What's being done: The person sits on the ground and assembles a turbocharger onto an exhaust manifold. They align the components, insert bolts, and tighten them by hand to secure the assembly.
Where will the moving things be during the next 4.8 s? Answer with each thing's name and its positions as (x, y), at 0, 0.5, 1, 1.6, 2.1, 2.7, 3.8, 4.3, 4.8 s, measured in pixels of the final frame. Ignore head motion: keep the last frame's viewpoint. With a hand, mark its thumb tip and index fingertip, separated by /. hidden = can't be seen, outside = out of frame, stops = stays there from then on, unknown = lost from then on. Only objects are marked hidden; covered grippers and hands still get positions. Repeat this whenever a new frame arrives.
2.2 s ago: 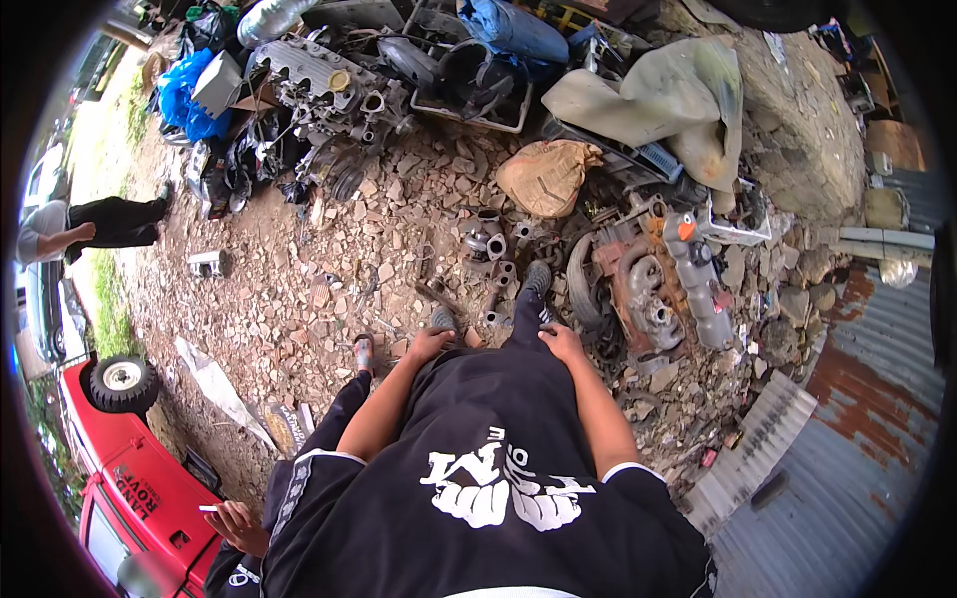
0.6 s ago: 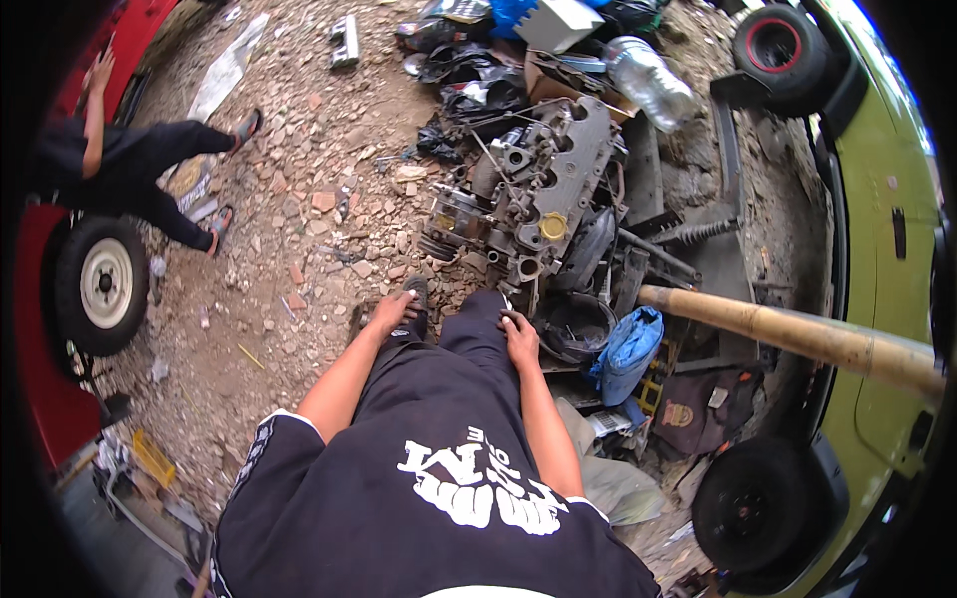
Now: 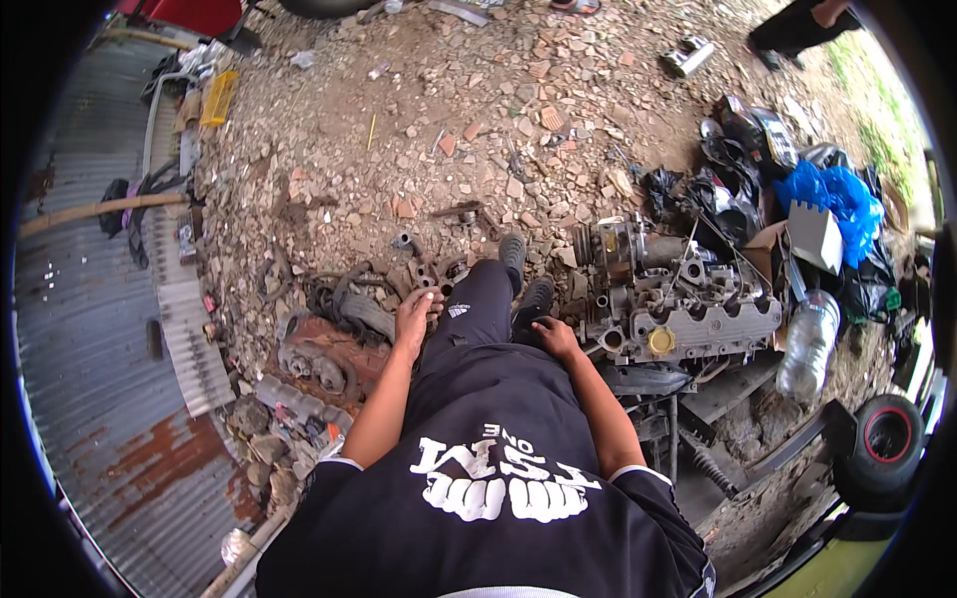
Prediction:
rusty exhaust manifold with turbocharger: (426, 269) (426, 269) (426, 269) (426, 269) (426, 269) (426, 269) (426, 269) (426, 269) (436, 286)
left hand: (430, 295)/(437, 292) (432, 322)/(438, 313) (409, 327)/(413, 319) (357, 298)/(365, 304) (423, 296)/(425, 297) (433, 284)/(433, 278) (422, 279)/(419, 269) (409, 282)/(404, 274) (412, 275)/(408, 267)
right hand: (532, 324)/(536, 321) (525, 311)/(529, 306) (504, 305)/(511, 301) (446, 329)/(455, 325) (465, 293)/(469, 289) (455, 274)/(458, 263) (469, 266)/(479, 255) (472, 263)/(479, 246) (436, 284)/(446, 265)

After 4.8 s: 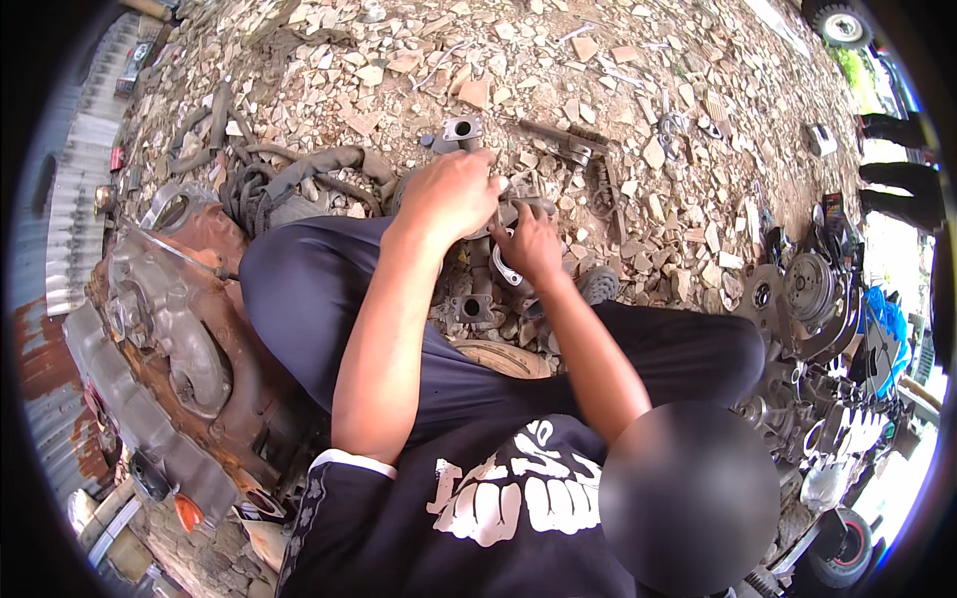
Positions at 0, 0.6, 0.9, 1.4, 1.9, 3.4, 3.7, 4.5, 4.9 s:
rusty exhaust manifold with turbocharger: (476, 239) (498, 225) (509, 235) (496, 231) (492, 233) (530, 182) (547, 180) (592, 161) (601, 162)
flanged elbow pipe: (508, 269) (509, 264) (541, 276) (596, 187) (581, 159) (572, 157) hidden hidden hidden
left hand: (496, 184)/(483, 164) (517, 187)/(501, 165) (530, 194)/(511, 171) (505, 198)/(487, 173) (503, 203)/(485, 176) (500, 168)/(477, 137) (475, 166)/(454, 138) (520, 186)/(497, 174) (550, 129)/(531, 111)
right hand: (492, 234)/(521, 207) (503, 282)/(513, 230) (543, 291)/(559, 238) (590, 204)/(621, 170) (575, 194)/(597, 173) (571, 216)/(573, 186) (606, 185)/(620, 168) (623, 166)/(668, 188) (621, 114)/(626, 91)

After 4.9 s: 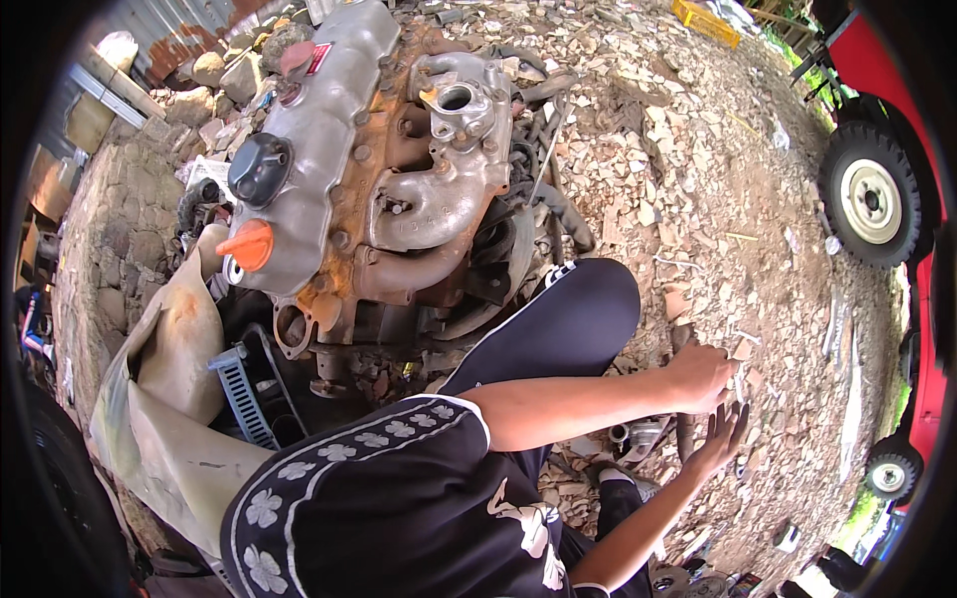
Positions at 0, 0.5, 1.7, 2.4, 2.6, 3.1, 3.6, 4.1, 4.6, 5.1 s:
rusty exhaust manifold with turbocharger: (676, 419) (667, 403) (651, 398) (651, 398) (651, 398) (672, 417) (694, 423) (679, 422) stops
reddish sandpaper piece: (296, 57) (296, 57) (300, 25) (757, 424) (751, 444) (719, 483) (638, 424) (606, 416) (590, 404) (590, 404)
left hand: (720, 393)/(721, 373) (563, 310)/(576, 278) (305, 41)/(304, 7) (733, 426)/(794, 418) (693, 425)/(733, 412) (699, 427)/(703, 420) (637, 426)/(646, 422) (604, 424)/(614, 419) (641, 426)/(653, 420) (667, 405)/(674, 396)
right hand: (740, 417)/(750, 408) (681, 348)/(679, 321) (501, 232)/(497, 214) (754, 431)/(756, 420) (746, 455)/(756, 453) (717, 492)/(734, 488) (633, 446)/(657, 440) (632, 448)/(654, 441) (617, 461)/(645, 458) (702, 440)/(712, 439)

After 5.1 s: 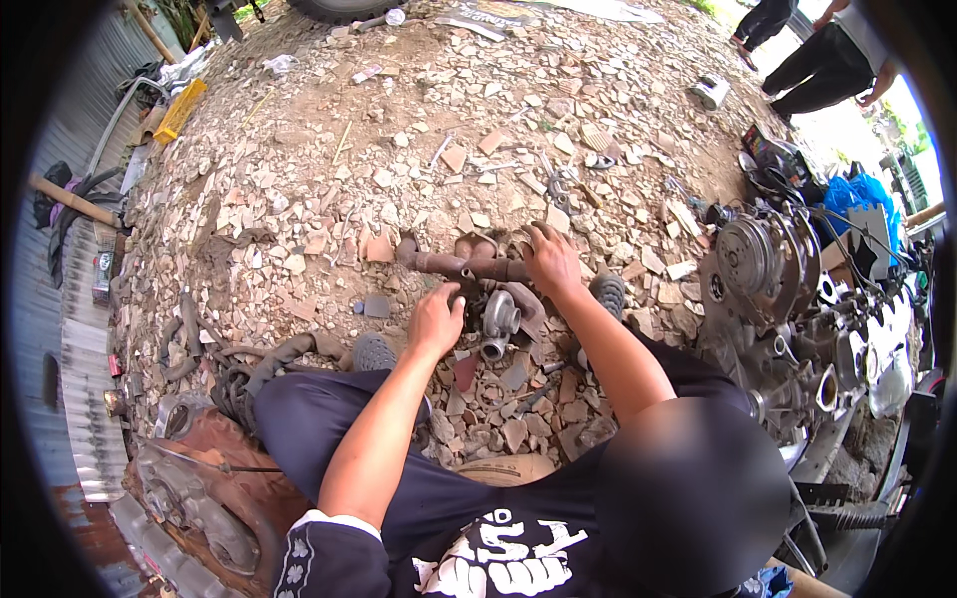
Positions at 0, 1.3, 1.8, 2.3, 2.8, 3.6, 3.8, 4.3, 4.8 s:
small silver combination wrench: hidden (509, 172) (518, 155) (518, 189) (515, 194) (492, 165) (498, 170) (516, 190) (506, 199)
left hand: (462, 301)/(457, 287) (450, 248)/(452, 254) stops
right hand: (524, 247)/(529, 229) (486, 179)/(486, 177) (512, 163)/(513, 160) (513, 170)/(512, 171) (504, 171)/(496, 177) (493, 151)/(480, 147) (500, 155)/(489, 151) (518, 190)/(515, 184) (524, 193)/(519, 184)

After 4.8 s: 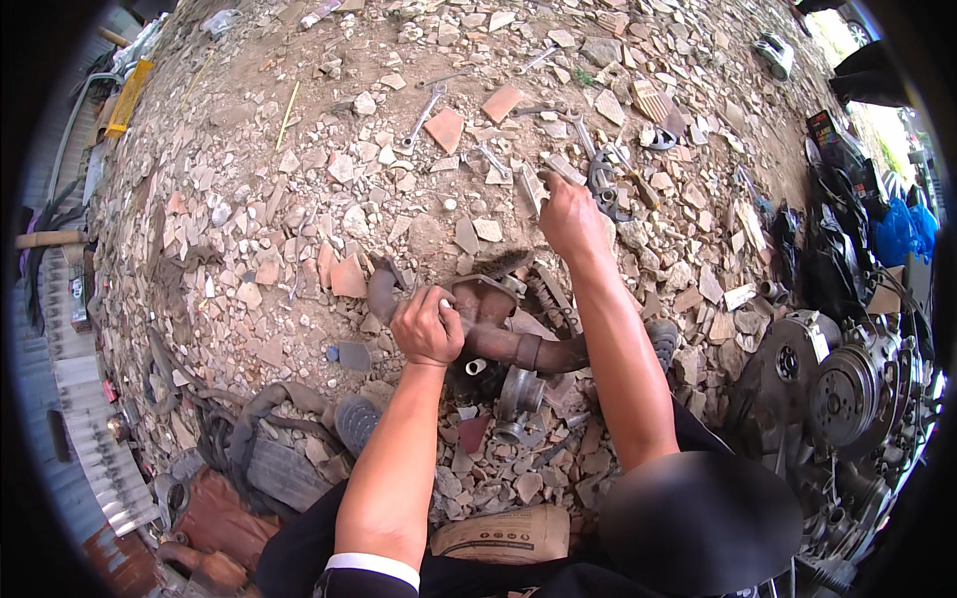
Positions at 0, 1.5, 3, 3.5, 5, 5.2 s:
rusty exhaust manifold with turbocharger: (490, 341) (489, 340) (494, 341) (507, 314) (479, 340) (480, 346)
open-ended steel wrench: (535, 109) (535, 109) (548, 125) (682, 455) (582, 417) (589, 427)
left hand: (445, 303)/(448, 301) (445, 305)/(446, 308) (443, 298)/(441, 301) (468, 297)/(436, 290) (445, 382)/(405, 359) (448, 381)/(413, 357)
right hand: (558, 196)/(549, 176) (474, 101)/(490, 81) (549, 129)/(540, 142) (684, 499)/(685, 446) (598, 452)/(593, 430) (596, 462)/(593, 437)

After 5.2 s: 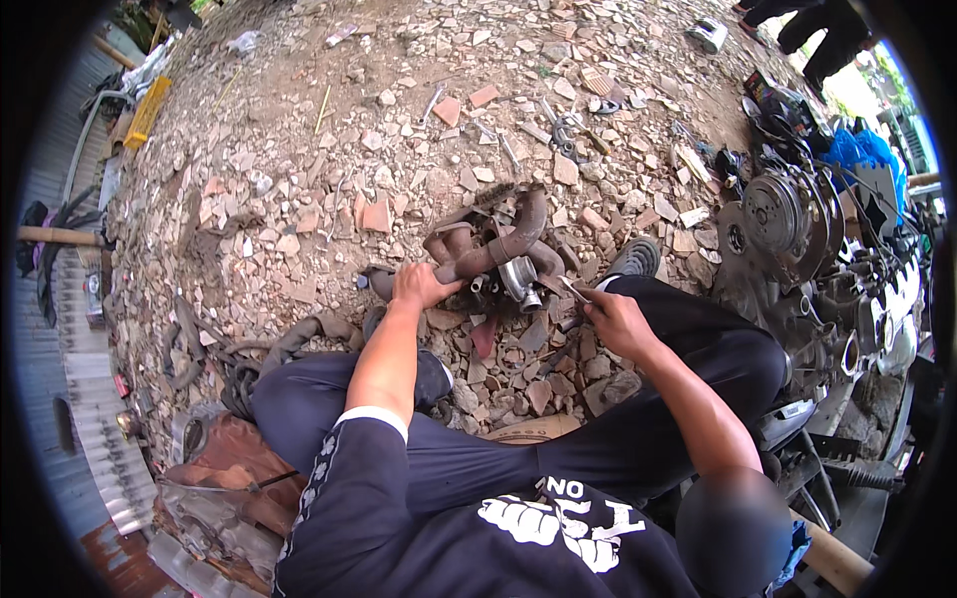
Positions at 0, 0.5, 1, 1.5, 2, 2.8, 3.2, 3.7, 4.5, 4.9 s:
open-ended steel wrench: (576, 292) (534, 303) (524, 297) (522, 307) (504, 306) (494, 303) (495, 304) (492, 307) (489, 298) (498, 290)
right hand: (585, 309)/(579, 293) (540, 319)/(531, 303) (523, 320)/(525, 297) (525, 342)/(528, 308) (512, 333)/(511, 304) (477, 327)/(488, 313) (487, 334)/(503, 303) (492, 313)/(497, 306) (493, 306)/(494, 303) (509, 304)/(509, 309)

